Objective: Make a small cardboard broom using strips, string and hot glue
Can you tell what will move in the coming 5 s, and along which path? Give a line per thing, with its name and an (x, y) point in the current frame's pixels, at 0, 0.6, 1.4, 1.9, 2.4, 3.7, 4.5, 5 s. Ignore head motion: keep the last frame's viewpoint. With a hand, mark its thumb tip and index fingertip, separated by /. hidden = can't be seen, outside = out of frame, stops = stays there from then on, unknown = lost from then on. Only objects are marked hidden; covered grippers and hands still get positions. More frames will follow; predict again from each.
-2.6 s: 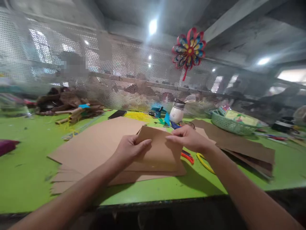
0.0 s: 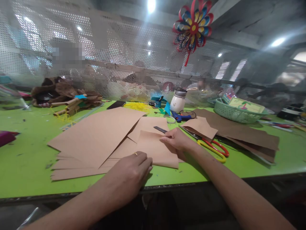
left hand: (151, 168)/(151, 171) (149, 167)/(149, 171) (149, 156)/(150, 163) (147, 157)/(152, 161) (148, 156)/(154, 153) (151, 154)/(153, 158) (147, 159)/(151, 161) (136, 169)/(146, 171)
right hand: (161, 139)/(169, 146) (161, 140)/(165, 143) (158, 166)/(152, 167) (157, 174)/(150, 167) (156, 175)/(149, 167) (177, 174)/(168, 166) (178, 179)/(169, 167) (162, 177)/(158, 166)

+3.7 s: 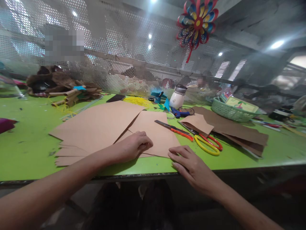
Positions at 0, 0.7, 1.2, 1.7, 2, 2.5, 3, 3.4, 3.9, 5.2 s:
small folded kraft cardboard piece: (159, 144) (159, 143) (153, 143) (154, 142) (154, 142) (158, 137) (157, 139) (155, 139) (155, 140) (160, 149)
orange and black utility knife: (175, 130) (175, 130) (175, 130) (175, 130) (175, 130) (175, 130) (175, 130) (175, 130) (175, 130) (184, 131)
left hand: (151, 146)/(152, 150) (148, 150)/(151, 152) (137, 159)/(146, 161) unknown
right hand: (175, 164)/(167, 157) (176, 169)/(168, 158) (161, 167)/(157, 157) (165, 162)/(160, 159) (161, 154)/(162, 156) (168, 144)/(169, 152) (160, 151)/(165, 157) (167, 152)/(169, 158) (173, 156)/(172, 161) (188, 135)/(184, 132)

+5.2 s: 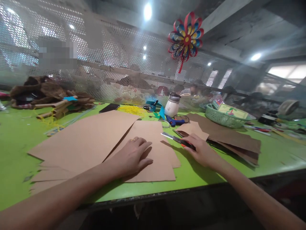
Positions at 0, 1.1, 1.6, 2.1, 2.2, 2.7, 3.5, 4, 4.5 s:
small folded kraft cardboard piece: (155, 163) (157, 163) (161, 171) (163, 178) (163, 180) (164, 179) (164, 179) (163, 179) (168, 177)
orange and black utility knife: (180, 141) (197, 175) (201, 191) (203, 204) (203, 204) (208, 212) (199, 209) (194, 212) (198, 207)
left hand: (151, 159)/(152, 146) (153, 159)/(154, 155) (161, 168)/(164, 167) unknown
right hand: (185, 145)/(180, 142) (199, 179)/(191, 174) (207, 198)/(196, 188) (211, 214)/(197, 197) (209, 214)/(195, 196) (219, 226)/(203, 204) (204, 219)/(191, 202) (201, 224)/(187, 205) (203, 217)/(192, 202)

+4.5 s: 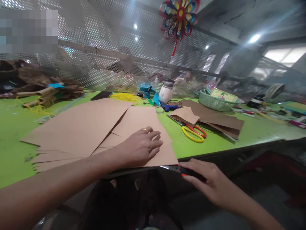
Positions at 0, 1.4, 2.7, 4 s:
orange and black utility knife: (183, 171) (184, 171) (159, 176) (167, 118)
left hand: (160, 148)/(162, 147) (153, 149)/(154, 155) (152, 151)/(156, 153) (149, 160)/(158, 137)
right hand: (187, 178)/(179, 169) (187, 179)/(180, 171) (168, 185)/(160, 176) (164, 131)/(163, 131)

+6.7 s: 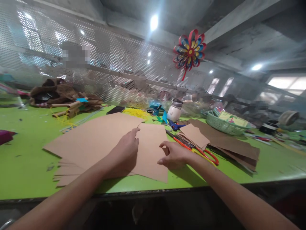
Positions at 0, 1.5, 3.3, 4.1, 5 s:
small folded kraft cardboard piece: (151, 160) (163, 151) (158, 152) (156, 157) (152, 148)
large kraft cardboard sheet: (93, 139) (105, 120) (221, 140) (225, 140) (225, 140)
left hand: (139, 141)/(140, 129) (88, 92)/(85, 89) (152, 144)/(150, 151) (154, 157)/(144, 151) (145, 134)/(143, 137)
right hand: (159, 163)/(160, 150) (168, 135)/(170, 138) (221, 115)/(221, 112) (155, 145)/(153, 135) (161, 132)/(166, 139)

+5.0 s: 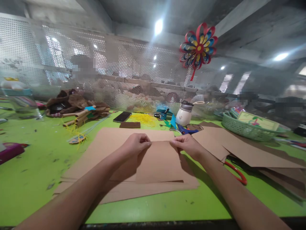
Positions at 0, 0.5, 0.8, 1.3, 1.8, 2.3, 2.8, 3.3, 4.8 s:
small folded kraft cardboard piece: (160, 161) (159, 159) (158, 157) (159, 161) (157, 158) (157, 155) (158, 153) (168, 142) (162, 150)
left hand: (151, 144)/(150, 147) (150, 139)/(148, 143) (140, 125)/(141, 137) (144, 145)/(142, 146) (143, 144)/(142, 144) (145, 144)/(143, 143) (146, 141)/(144, 142) (141, 144)/(139, 145) (144, 153)/(149, 151)
right hand: (169, 142)/(176, 150) (168, 146)/(168, 147) (167, 145)/(170, 147) (166, 149)/(174, 151) (166, 145)/(174, 150) (166, 142)/(170, 148) (166, 143)/(164, 142) (177, 134)/(176, 133) (172, 137)/(169, 136)

